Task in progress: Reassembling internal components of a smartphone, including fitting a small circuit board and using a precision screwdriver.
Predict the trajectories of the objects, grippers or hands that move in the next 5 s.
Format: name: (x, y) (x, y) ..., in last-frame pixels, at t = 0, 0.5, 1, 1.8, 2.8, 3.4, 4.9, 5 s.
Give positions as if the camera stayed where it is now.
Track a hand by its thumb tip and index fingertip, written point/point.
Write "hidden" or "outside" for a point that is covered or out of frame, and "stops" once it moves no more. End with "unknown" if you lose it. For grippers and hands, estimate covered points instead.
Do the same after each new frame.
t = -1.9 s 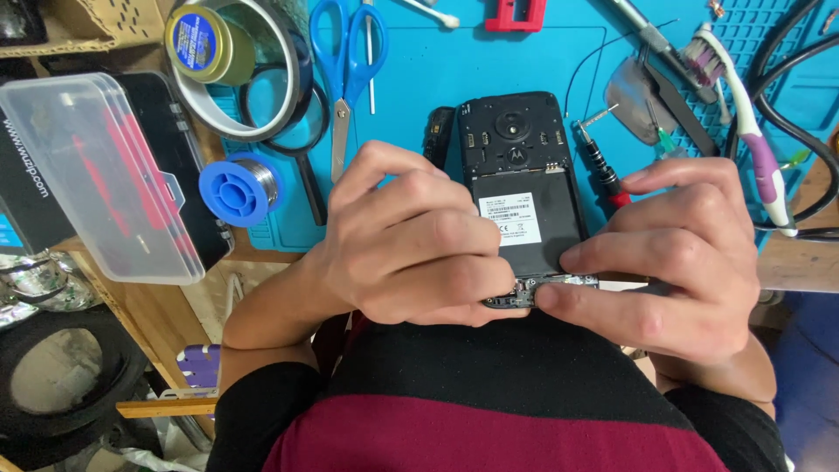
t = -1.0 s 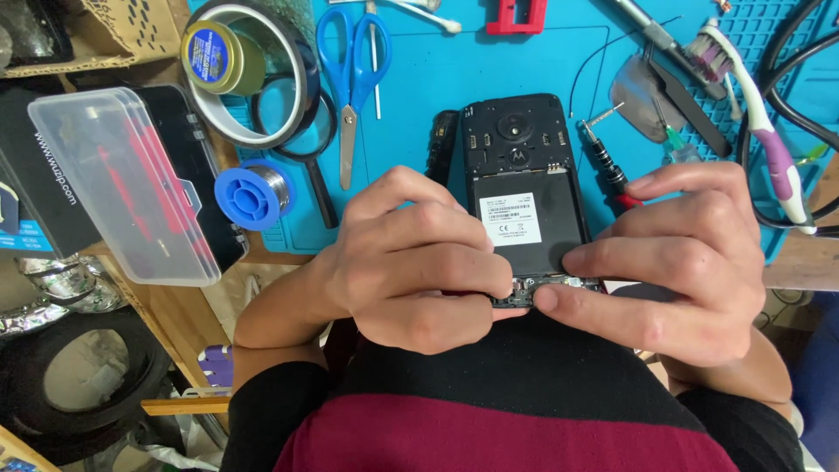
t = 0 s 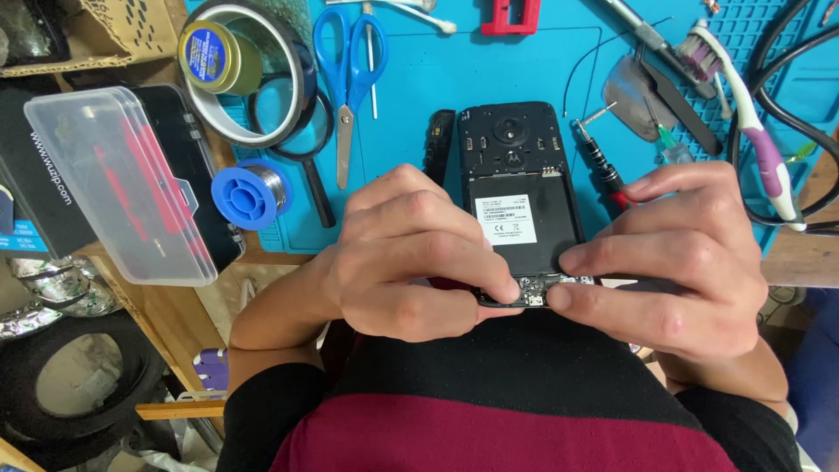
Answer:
left hand: (514, 301)/(482, 305) (511, 292)/(489, 295) (508, 296)/(488, 291) (504, 311)/(484, 305) (502, 301)/(506, 310) (506, 288)/(510, 300) (479, 298)/(467, 314) (477, 304)/(469, 317)
right hand: (594, 292)/(553, 289) (590, 293)/(557, 294) (574, 288)/(539, 290) (555, 303)/(535, 296) (551, 313)/(539, 305) (558, 307)/(542, 306) (560, 298)/(534, 305) (535, 302)/(544, 310)

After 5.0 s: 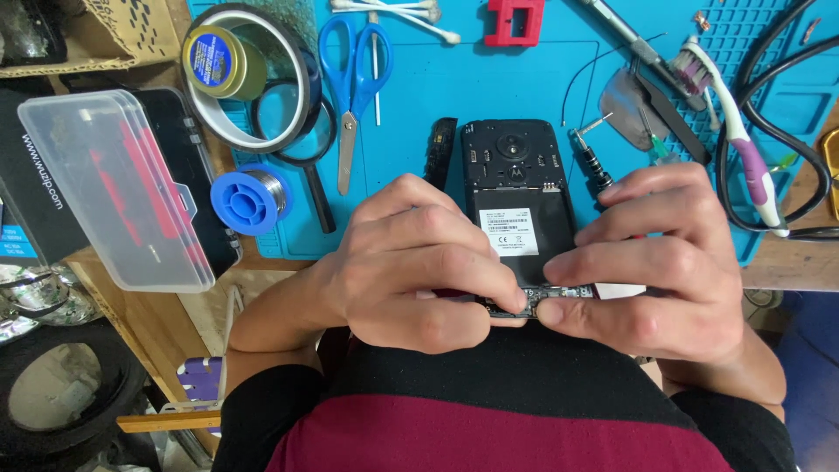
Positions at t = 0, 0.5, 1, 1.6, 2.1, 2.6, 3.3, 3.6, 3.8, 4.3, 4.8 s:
black opened smartphone: (522, 216) (519, 216) (518, 225) (520, 234) (518, 235) (517, 234) (518, 229) (520, 227) (522, 225) (520, 216) (513, 204)
small circuit board: (535, 300) (528, 304) (520, 313) (516, 321) (516, 325) (522, 318) (534, 306) (541, 305) (544, 304) (553, 331) (523, 342)
left hand: (488, 307)/(477, 320) (491, 302)/(488, 317) (495, 317)/(487, 318) (486, 322)/(482, 328) (494, 318)/(486, 327) (510, 314)/(515, 308) (509, 314)/(510, 303) (506, 306)/(516, 305) (501, 300)/(519, 305) (510, 355)/(516, 350) (454, 360)/(497, 370)
right hand: (539, 305)/(548, 313) (535, 299)/(552, 311) (532, 303)/(553, 314) (534, 310)/(551, 324) (539, 322)/(560, 328) (553, 333)/(550, 346) (571, 316)/(574, 308) (571, 314)/(584, 308) (578, 322)/(592, 296) (593, 358)/(613, 210) (567, 328)/(629, 237)

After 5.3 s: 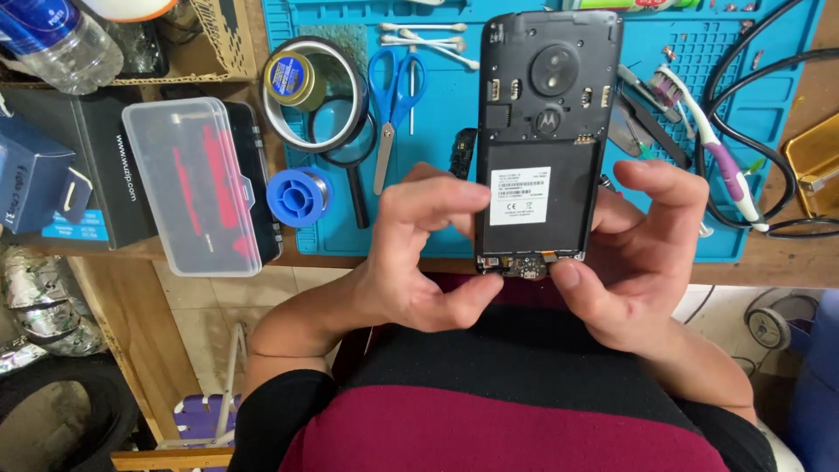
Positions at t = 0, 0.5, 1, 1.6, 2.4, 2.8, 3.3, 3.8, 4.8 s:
black opened smartphone: (544, 147) (545, 147) (553, 146) (558, 144) (585, 145) (588, 144) (556, 139) (508, 185) (409, 169)
small circuit board: (527, 266) (531, 256) (541, 256) (535, 257) (530, 255) (531, 253) (517, 245) (503, 286) (452, 256)
left hand: (496, 273)/(478, 196) (517, 265)/(510, 144) (526, 263)/(524, 153) (536, 273)/(528, 143) (542, 268)/(520, 115) (544, 267)/(524, 119) (530, 254)/(494, 116) (433, 262)/(466, 122) (316, 149)/(434, 43)
right hand: (567, 268)/(629, 185) (565, 259)/(624, 182) (573, 266)/(622, 182) (566, 268)/(638, 142) (561, 252)/(594, 150) (554, 252)/(599, 145) (545, 250)/(578, 134) (529, 288)/(520, 173) (592, 203)/(636, 188)

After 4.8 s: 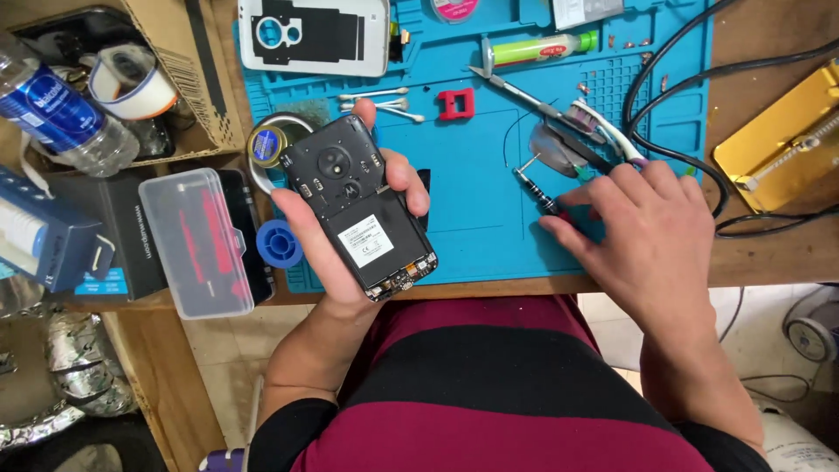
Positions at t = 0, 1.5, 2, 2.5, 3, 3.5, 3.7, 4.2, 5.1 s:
black opened smartphone: (358, 207) (445, 244) (430, 257) (439, 264) (452, 211) (461, 211) (463, 208) (466, 199) (476, 201)
small circuit board: (402, 277) (443, 307) (441, 310) (451, 307) (473, 282) (475, 284) (480, 275) (477, 261) (486, 260)
red and black precision screwdriver: (553, 210) (552, 217) (560, 218) (556, 224) (563, 206) (554, 216) (551, 212) (534, 211) (516, 218)
black plastic cover piece: (423, 190) (423, 190) (423, 190) (423, 190) hidden hidden hidden (461, 119) (478, 125)
left hand: (276, 199)/(370, 108) (411, 219)/(506, 174) (398, 262)/(486, 191) (413, 281)/(501, 206) (394, 169)/(468, 123) (437, 188)/(458, 122) (423, 193)/(394, 99) (437, 180)/(430, 115) (466, 197)/(460, 163)
right hand: (543, 222)/(579, 205) (529, 215)/(556, 203) (527, 216)/(562, 208) (520, 229)/(557, 217) (561, 219)/(581, 202) (498, 234)/(538, 195) (502, 225)/(539, 193) (504, 218)/(536, 182) (503, 229)/(515, 198)

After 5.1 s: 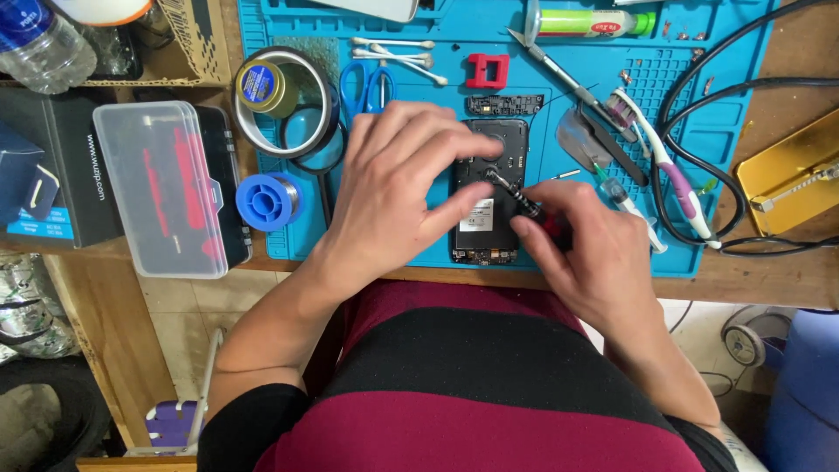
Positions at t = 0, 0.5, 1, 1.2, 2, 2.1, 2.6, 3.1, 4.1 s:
red and black precision screwdriver: (540, 218) (558, 238) (611, 241) (619, 248) (619, 304) (607, 302) (607, 322) (610, 317) (609, 313)
left hand: (493, 189)/(492, 150) (494, 205)/(491, 195) (475, 232)/(485, 239) (458, 207)/(463, 234) (485, 241)/(485, 235) (491, 241)/(491, 234) (501, 241)/(496, 238) (504, 239)/(499, 241) (498, 227)/(492, 235)
right hand: (518, 224)/(536, 193) (521, 235)/(539, 211) (603, 247)/(581, 204) (626, 259)/(590, 214) (653, 340)/(687, 308) (652, 350)/(675, 320) (666, 382)/(626, 338) (669, 387)/(649, 362) (656, 355)/(650, 296)

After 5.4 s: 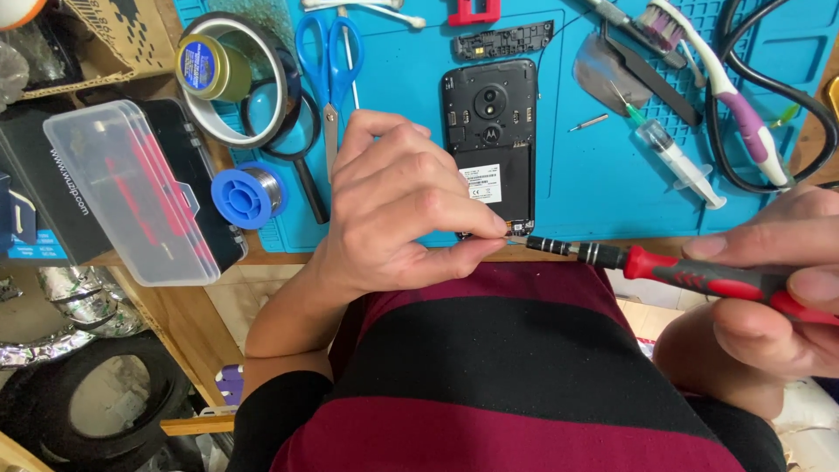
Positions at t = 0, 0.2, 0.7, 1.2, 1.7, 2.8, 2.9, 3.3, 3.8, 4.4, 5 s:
red and black precision screwdriver: (662, 267) (662, 269) (697, 250) (669, 231) (712, 211) (809, 186) (813, 188) (830, 192) (836, 180) outside (617, 137)
black plastic cover piece: (503, 42) (503, 42) (503, 42) (503, 42) (503, 42) hidden hidden hidden hidden (616, 68) (509, 186)
left hand: (511, 221)/(497, 221) (512, 218)/(499, 219) (452, 206)/(444, 194) (473, 234)/(466, 213) (469, 219)/(469, 234) outside outside outside outside (610, 64)/(670, 46) (502, 213)/(464, 155)
right hand: (710, 315)/(753, 286) (717, 315)/(726, 269) (771, 246)/(744, 228) (782, 259)/(731, 212) outside/(795, 210) outside outside outside outside outside (543, 241)/(584, 183)

